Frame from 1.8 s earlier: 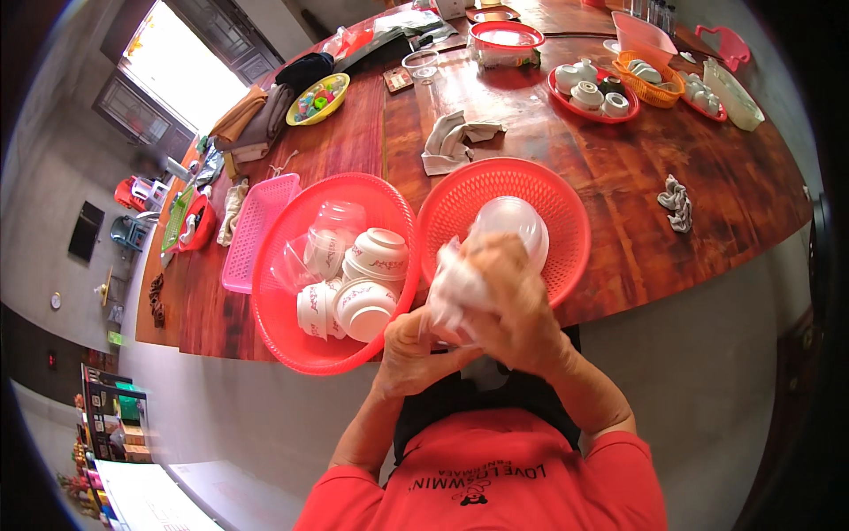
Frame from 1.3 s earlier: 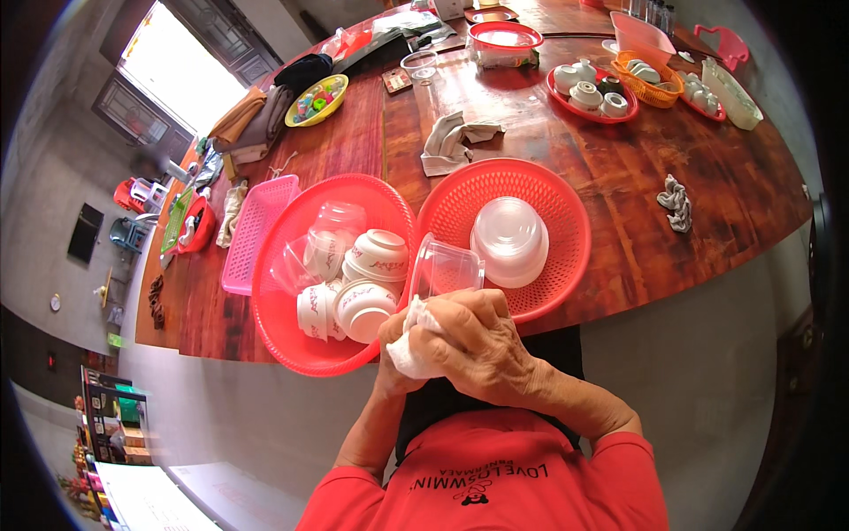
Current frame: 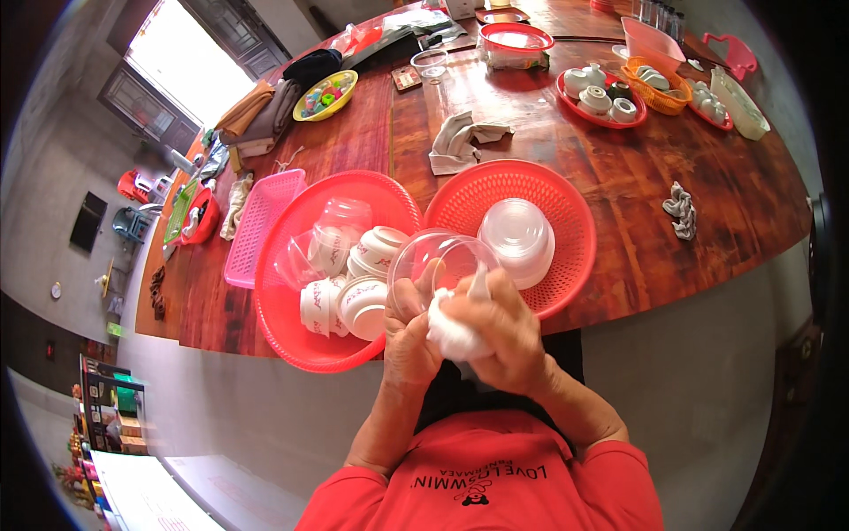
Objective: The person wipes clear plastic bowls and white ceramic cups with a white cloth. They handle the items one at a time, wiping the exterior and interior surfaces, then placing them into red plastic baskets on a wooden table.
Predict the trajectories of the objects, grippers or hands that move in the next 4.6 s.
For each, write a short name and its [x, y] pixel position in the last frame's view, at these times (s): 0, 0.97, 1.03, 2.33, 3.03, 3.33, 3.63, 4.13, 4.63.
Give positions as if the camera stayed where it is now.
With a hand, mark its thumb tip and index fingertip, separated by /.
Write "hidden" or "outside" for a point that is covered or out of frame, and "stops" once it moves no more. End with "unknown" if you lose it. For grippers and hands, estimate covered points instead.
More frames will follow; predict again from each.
white wiping cloth: [458, 327] [474, 272] [485, 249] [473, 322] [553, 240] [503, 258] [455, 303] [446, 331] [440, 314]
clear plastic bowl: [439, 276] [451, 315] [457, 319] [435, 261] [479, 286] [443, 311] [436, 308] [441, 308] [446, 310]
left hand: [429, 318]/[411, 317] [468, 369]/[456, 345] [458, 378]/[450, 350] [390, 274]/[407, 272] [450, 344]/[403, 245] [440, 363]/[415, 249] [404, 318]/[421, 255] [403, 317]/[423, 251] [413, 305]/[431, 256]
right hand: [452, 332]/[447, 304] [469, 285]/[455, 247] [473, 274]/[459, 235] [469, 325]/[467, 313] [528, 249]/[534, 224] [489, 273]/[499, 242] [469, 307]/[449, 282] [457, 367]/[432, 347] [458, 329]/[441, 302]

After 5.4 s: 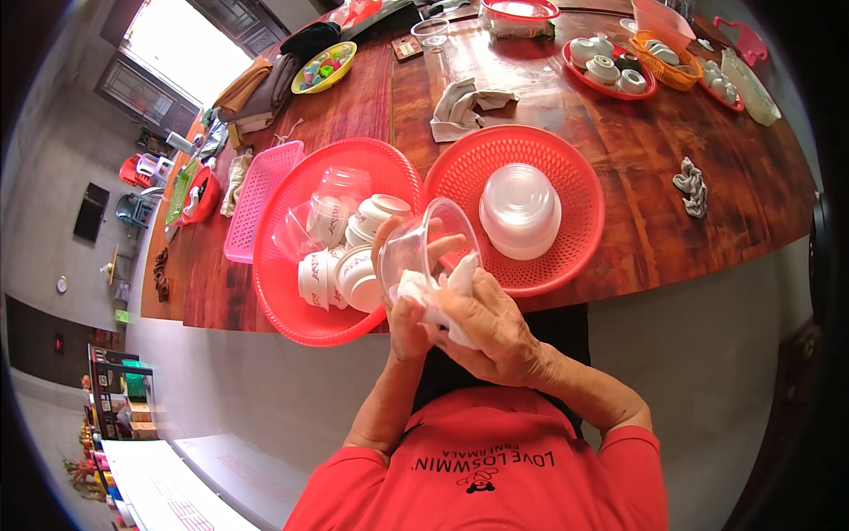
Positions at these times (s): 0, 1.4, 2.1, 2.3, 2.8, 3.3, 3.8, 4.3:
white wiping cloth: [438, 300] [427, 303] [448, 260] [444, 286] [438, 288] [445, 250] [461, 286] [423, 266]
clear plastic bowl: [428, 260] [433, 277] [454, 281] [452, 284] [454, 281] [463, 299] [441, 269] [450, 272]
left hand: [406, 297]/[390, 217] [398, 303]/[409, 223] [392, 257]/[450, 241] [386, 261]/[440, 242] [385, 258]/[440, 238] [404, 257]/[468, 244] [389, 256]/[431, 236] [387, 271]/[437, 241]
right hand: [437, 334]/[430, 293] [446, 346]/[417, 316] [457, 287]/[454, 264] [456, 310]/[449, 290] [452, 306]/[450, 292] [449, 250]/[427, 203] [491, 286]/[486, 246] [437, 282]/[412, 257]

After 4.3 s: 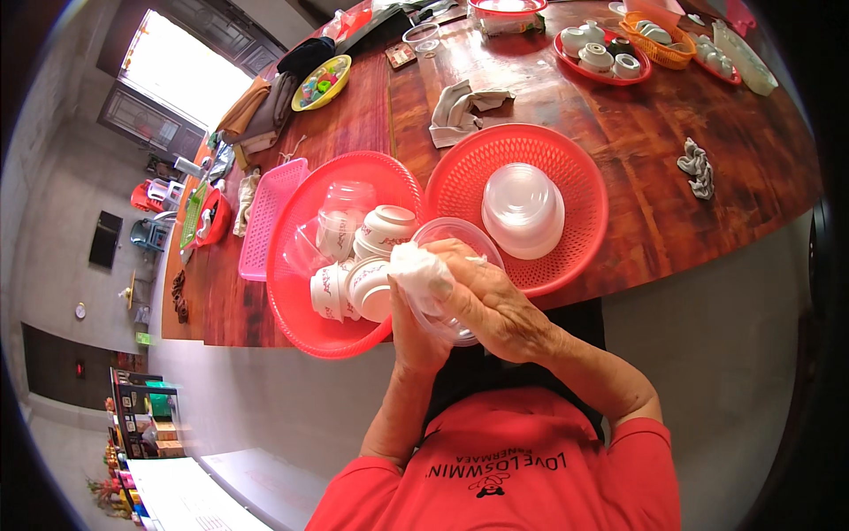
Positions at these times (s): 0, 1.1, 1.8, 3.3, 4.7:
white wiping cloth: [421, 276] [452, 304] [438, 272] [454, 330] [492, 274]
clear plastic bowl: [454, 279] [445, 285] [446, 289] [432, 299] [437, 320]
left hand: [390, 282]/[439, 248] [386, 278]/[445, 254] [365, 287]/[436, 252] [361, 283]/[420, 237] [432, 337]/[438, 253]
right hand: [434, 291]/[410, 268] [471, 340]/[451, 318] [433, 294]/[439, 288] [471, 359]/[458, 351] [498, 286]/[494, 273]

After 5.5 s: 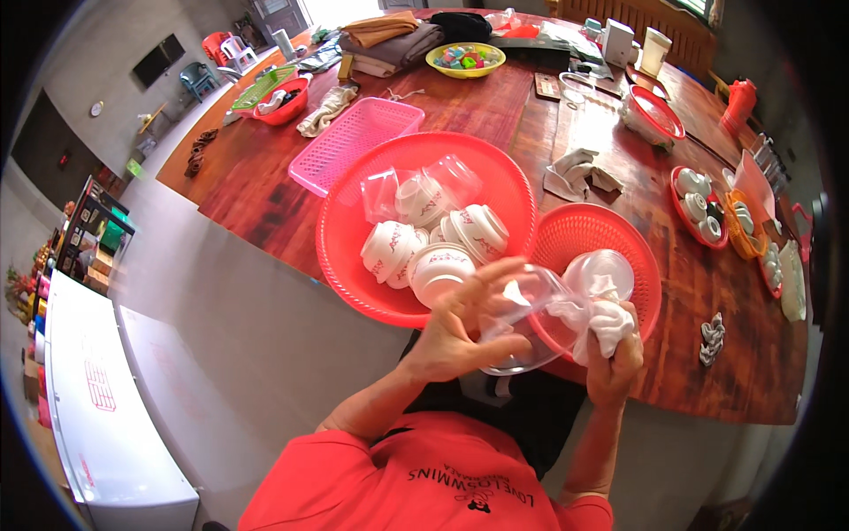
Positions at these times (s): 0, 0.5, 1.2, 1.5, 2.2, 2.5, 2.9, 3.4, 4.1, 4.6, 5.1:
white wiping cloth: [597, 321] [537, 343] [500, 377] [500, 381] [496, 392] [496, 394] [505, 402] [520, 407] [595, 365] [508, 340] [510, 332]
clear plastic bowl: [523, 319] [526, 292] [388, 251] [344, 203] [365, 199] [371, 196] [363, 197] stops
clear plastic bowl: [602, 277] [602, 277] [602, 277] [602, 277] [602, 277] [602, 277] [602, 277] [600, 277] [571, 250] [534, 292] [527, 314]
left hand: [525, 347]/[518, 256] [519, 321]/[484, 253] [428, 291]/[375, 215] [365, 205]/[316, 176] [383, 196]/[337, 161] [382, 197]/[340, 157] [475, 217]/[452, 150] [598, 312]/[603, 237] [558, 259]/[549, 203] [478, 255]/[549, 272] [479, 274]/[539, 291]
right hand: [586, 329]/[597, 308] [536, 333]/[524, 325] [503, 371]/[490, 370] [503, 378]/[491, 377] [497, 387]/[486, 388] [493, 392]/[481, 392] [505, 402]/[487, 399] [517, 406]/[501, 403] [588, 369]/[595, 360] [506, 372]/[512, 328] [504, 358]/[503, 330]

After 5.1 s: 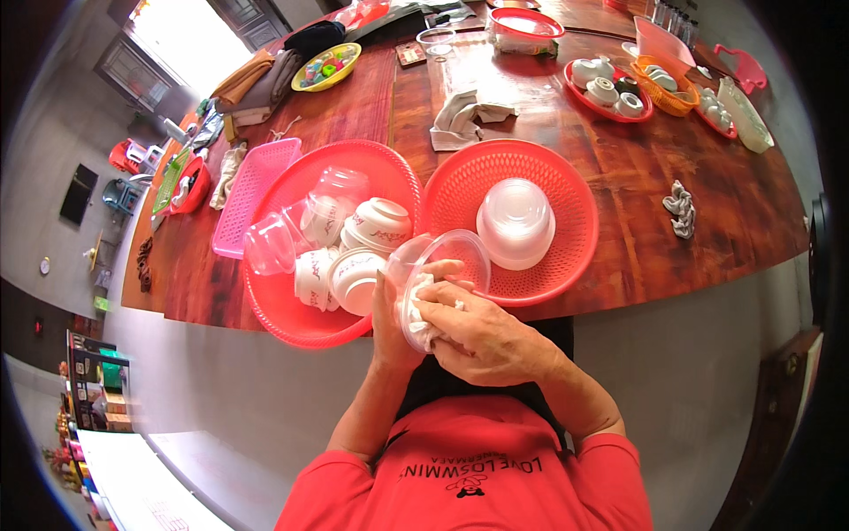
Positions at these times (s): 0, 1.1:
left hand: [371, 271]/[448, 257] [378, 270]/[433, 243]

